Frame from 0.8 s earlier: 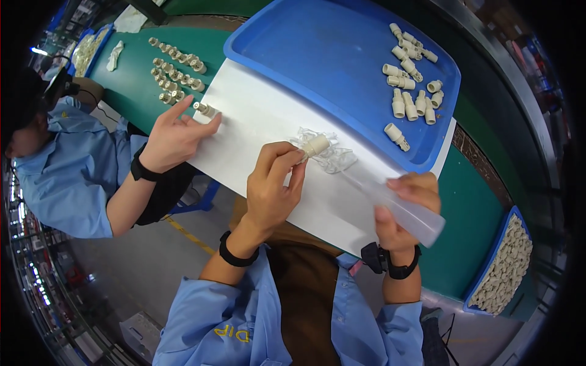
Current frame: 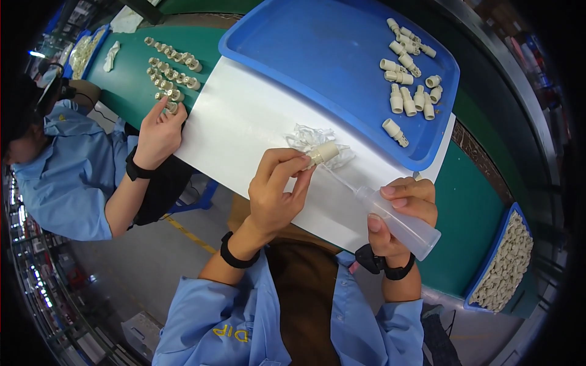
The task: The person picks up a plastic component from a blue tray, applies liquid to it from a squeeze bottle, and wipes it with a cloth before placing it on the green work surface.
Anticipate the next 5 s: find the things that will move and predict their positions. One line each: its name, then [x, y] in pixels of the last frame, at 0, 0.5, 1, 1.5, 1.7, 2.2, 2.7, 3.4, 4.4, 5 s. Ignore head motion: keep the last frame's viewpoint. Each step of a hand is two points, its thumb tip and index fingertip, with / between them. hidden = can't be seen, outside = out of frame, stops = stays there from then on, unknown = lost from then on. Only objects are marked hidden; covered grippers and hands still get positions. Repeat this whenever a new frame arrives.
translucent squeeze bottle: [403, 224] [404, 226] [406, 227] [410, 227] [410, 226] [419, 216] [410, 205] hidden [413, 188] [408, 224]
cream plastic fitting: [321, 154] [320, 153] [320, 151] [289, 132] [216, 110] stops
cream plastic fitting: [395, 132] [395, 132] [395, 132] [395, 132] [395, 132] [395, 132] [395, 132] [395, 114] [280, 128] [312, 156]
left hand: [310, 166]/[307, 158] [311, 170]/[304, 156] [297, 154]/[306, 156] [268, 142]/[283, 145] [210, 119]/[205, 112] [217, 108]/[217, 99] [386, 119]/[392, 110] [395, 115]/[401, 107] [274, 145]/[267, 132] [301, 168]/[298, 161]
right hand: [364, 215]/[394, 203] [368, 218]/[398, 203] [366, 217]/[398, 205] [375, 219]/[404, 206] [381, 219]/[407, 202] [390, 206]/[417, 191] [381, 194]/[405, 182] unknown

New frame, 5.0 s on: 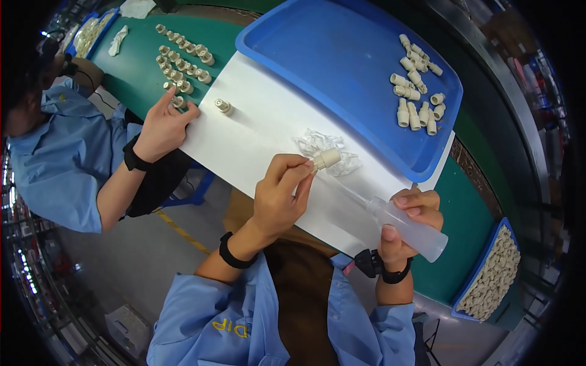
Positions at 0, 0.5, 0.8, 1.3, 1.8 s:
left hand: [310, 171]/[309, 164] [316, 179]/[318, 173] [319, 178]/[315, 167] [317, 172]/[314, 165] [303, 158]/[318, 165]
right hand: [385, 227]/[414, 209] [371, 220]/[400, 208] [373, 222]/[402, 210] stops

